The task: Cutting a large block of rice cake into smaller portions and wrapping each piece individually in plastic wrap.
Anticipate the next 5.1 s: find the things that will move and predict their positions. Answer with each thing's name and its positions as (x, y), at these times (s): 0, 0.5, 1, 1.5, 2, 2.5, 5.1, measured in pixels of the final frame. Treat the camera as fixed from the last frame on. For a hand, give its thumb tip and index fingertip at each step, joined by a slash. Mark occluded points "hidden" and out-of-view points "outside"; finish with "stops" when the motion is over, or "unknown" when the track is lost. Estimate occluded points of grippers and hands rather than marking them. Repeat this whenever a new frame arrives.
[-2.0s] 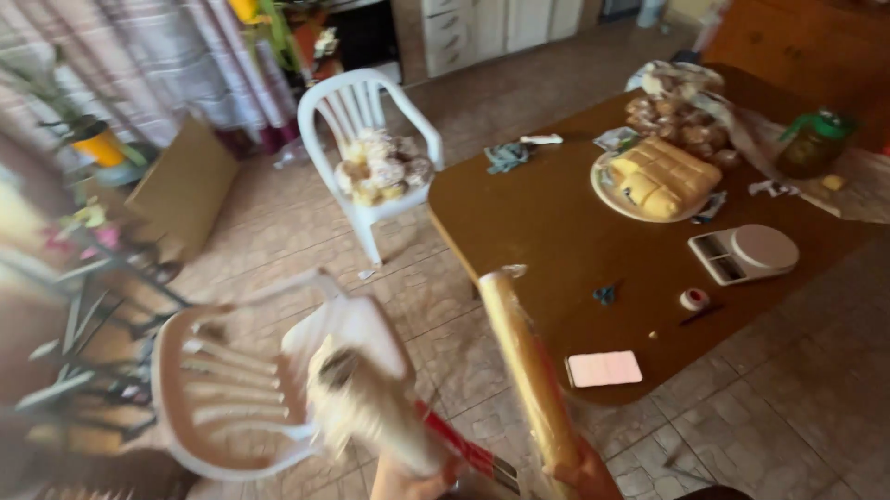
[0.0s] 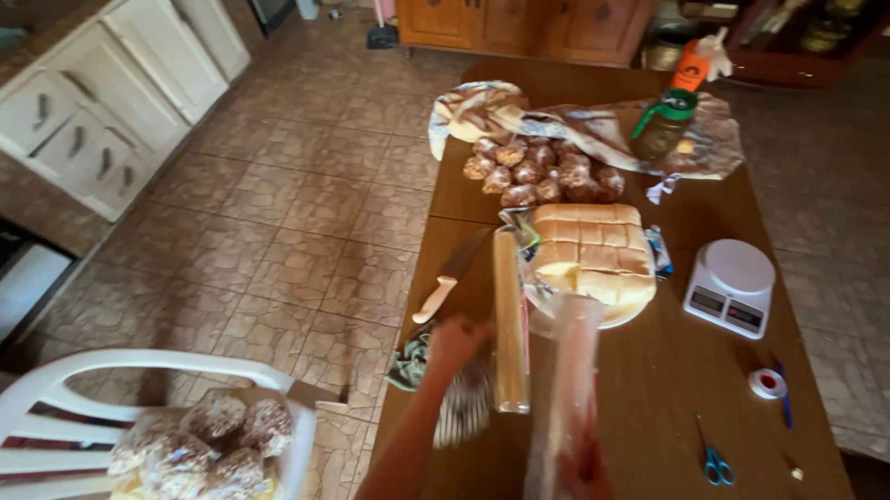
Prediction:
yellowish packaged roll of plastic wrap: (510, 319) (510, 305) (497, 276) stops
white roll of plastic wrap: (572, 396) (657, 436) (676, 460) (633, 472) (620, 480) outside hidden
clear plastic sleeve with red label: (572, 400) (652, 435) (672, 459) (629, 466) (618, 473) outside (757, 216)
checkered dish towel: (463, 399) (442, 338) stops
left hand: (490, 327)/(476, 336) (522, 403)/(530, 356) (515, 361)/(509, 323) outside/(634, 378) (669, 447)/(642, 435) outside/(713, 494) unknown
right hand: (560, 454)/(587, 425) (629, 486)/(649, 457) outside/(670, 494) (592, 499)/(615, 468) outside/(602, 495) outside/(689, 472) (724, 291)/(718, 283)

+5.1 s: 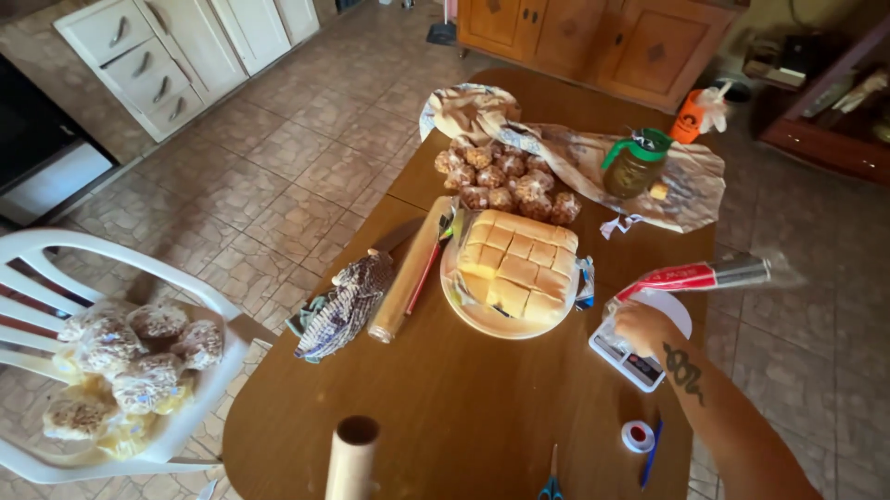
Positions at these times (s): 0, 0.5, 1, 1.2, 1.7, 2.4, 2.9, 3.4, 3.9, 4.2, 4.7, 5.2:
white roll of plastic wrap: hidden hidden (404, 440) (447, 456) (416, 499) outside (386, 479) (389, 473) (391, 466) (393, 466) (473, 441) (459, 392)
clear plastic sleeve with red label: (688, 278) (672, 269) stops
right hand: (626, 342)/(622, 332) (615, 321)/(602, 300) (517, 410)/(525, 386) (460, 475)/(453, 455) (425, 484)/(442, 444) (385, 492)/(390, 459) (390, 469)/(404, 456) outside outside outside (540, 480)/(553, 476) (532, 423)/(548, 417)

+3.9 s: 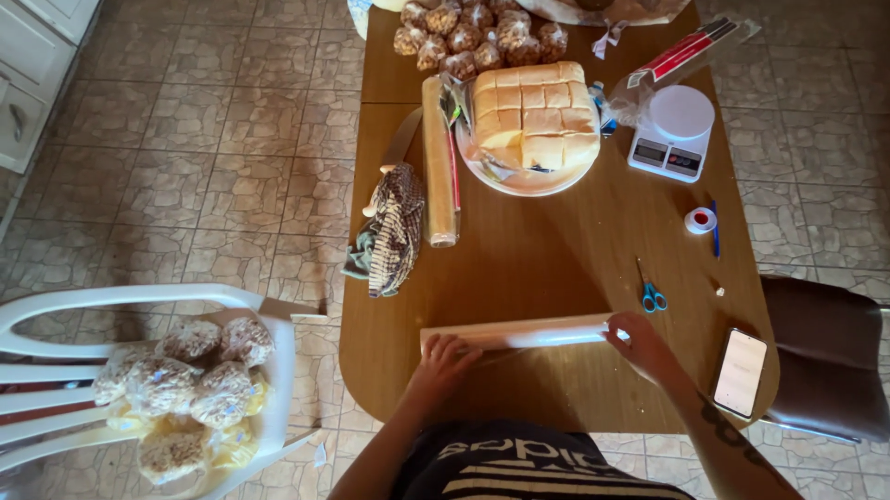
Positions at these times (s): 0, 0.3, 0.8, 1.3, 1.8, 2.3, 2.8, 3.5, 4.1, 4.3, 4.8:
white roll of plastic wrap: (526, 333) (527, 332) (581, 283) (555, 244) (576, 203) (565, 238) (553, 279) (554, 312) (547, 259) (547, 260) (546, 227)
left hand: (460, 375)/(478, 350) (461, 346)/(455, 344) (509, 270)/(501, 268) (486, 236)/(480, 232) (497, 197)/(495, 193) (483, 336)/(485, 331) (458, 398)/(471, 396) (534, 434)/(550, 400) (528, 437)/(548, 401) stops
right hand: (605, 334)/(610, 336) (602, 331)/(607, 330) (640, 289)/(647, 282) (617, 248)/(628, 238) (661, 212)/(666, 207) (674, 331)/(669, 323) (627, 405)/(620, 394) (566, 353)/(564, 321) (561, 265)/(573, 228) (550, 272)/(551, 245) (535, 221)/(552, 197)

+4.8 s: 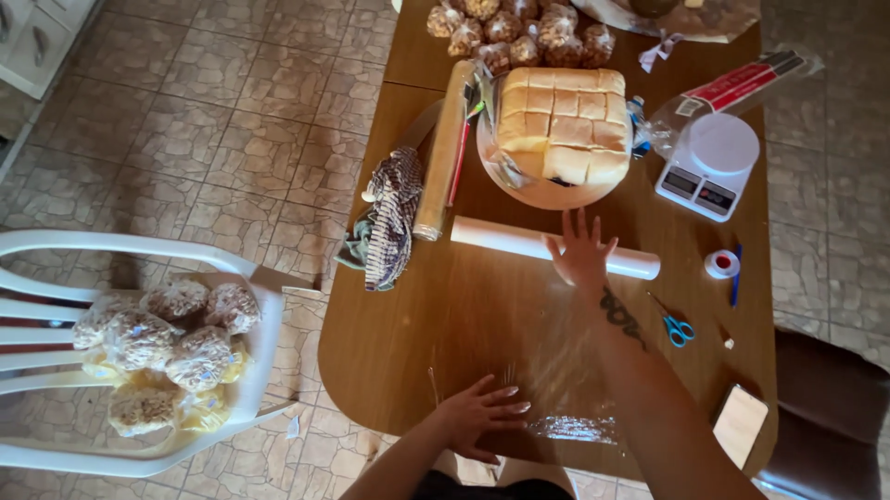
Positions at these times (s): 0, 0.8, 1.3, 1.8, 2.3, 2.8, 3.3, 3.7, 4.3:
white roll of plastic wrap: (553, 247) (567, 240) (567, 240) (567, 240) (558, 241) (554, 243) (549, 265) stops
left hand: (497, 463)/(526, 422) (481, 461)/(499, 419) (425, 444)/(444, 425) (456, 378)/(477, 352) (535, 266)/(536, 233) (543, 226)/(529, 203) (555, 182)/(537, 164) (574, 177)/(535, 152) (598, 160)/(548, 150)
right hand: (544, 234)/(567, 210) (563, 419)/(587, 379) (578, 474)/(598, 441) (606, 418)/(624, 386) (499, 429)/(480, 400) (582, 268)/(582, 260) (571, 198)/(582, 189) (562, 197)/(575, 190) (574, 206)/(572, 204)

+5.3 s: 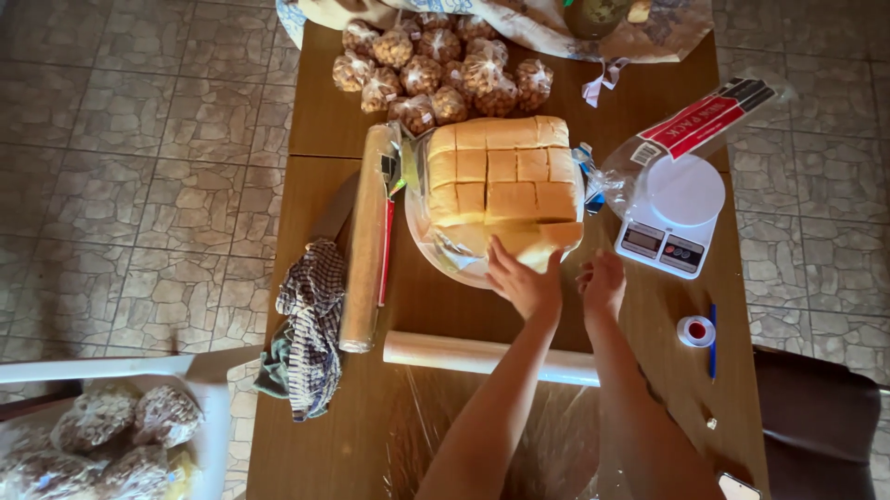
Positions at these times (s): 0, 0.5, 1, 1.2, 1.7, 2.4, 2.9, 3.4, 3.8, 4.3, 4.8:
rectangular piece of rice cake: (520, 243) (515, 247) (520, 290) (515, 373) outside outside outside stops
rounded corner piece of rice cake: (560, 236) (560, 236) (560, 236) (560, 236) (560, 236) (560, 236) (560, 236) (560, 236) (552, 238) (595, 255) outside
left hand: (561, 254)/(491, 235) (525, 281)/(496, 240) (508, 308)/(505, 278) (516, 426)/(501, 355) outside/(427, 481) outside/(398, 482) outside (440, 476)/(414, 457) (411, 491)/(388, 477) (412, 494)/(394, 474) outside/(375, 492)
right hand: (600, 253)/(594, 256) (589, 265)/(600, 254) (580, 310)/(604, 274) (538, 421)/(565, 323) outside/(473, 474) (457, 492)/(467, 482) outside (541, 343)/(572, 340) (525, 235)/(590, 206) (596, 252)/(607, 243) outside/(613, 489)

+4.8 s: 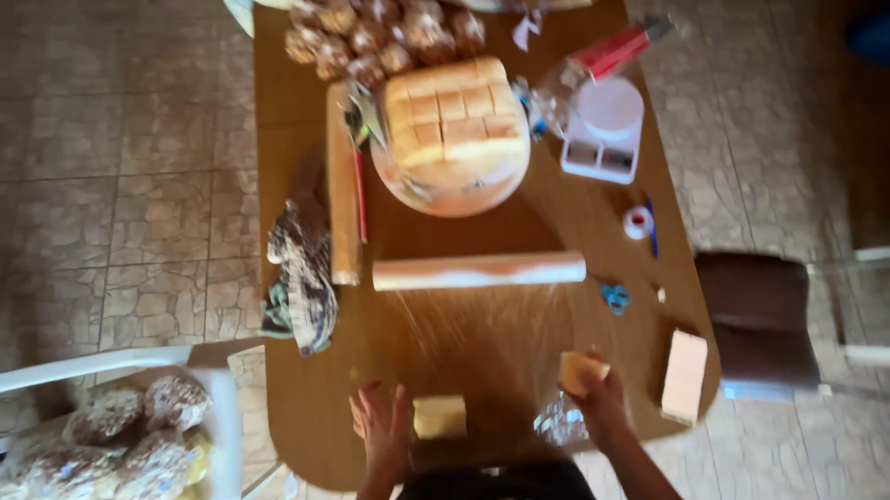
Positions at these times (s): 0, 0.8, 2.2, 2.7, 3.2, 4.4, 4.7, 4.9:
rounded corner piece of rice cake: (583, 372) (529, 415) stops
green cloth: (278, 308) (278, 308) (208, 387) (319, 450) (300, 436) stops
large knife with pale handle: (309, 185) (309, 185) (309, 185) (309, 185) (303, 197) (338, 288) (441, 296) (496, 295)
left hand: (401, 394)/(383, 387) (387, 440)/(373, 426) (257, 375)/(236, 376) (337, 444)/(326, 433) (295, 267)/(278, 251) (320, 398)/(319, 381) (422, 401)/(415, 409) (423, 431)/(419, 430)
right hand: (585, 370)/(588, 354) (502, 416)/(559, 388) (408, 437)/(406, 403) (337, 409)/(340, 400) (434, 425)/(425, 409) (370, 389)/(365, 354) (406, 346)/(407, 327) (489, 356)/(495, 340)

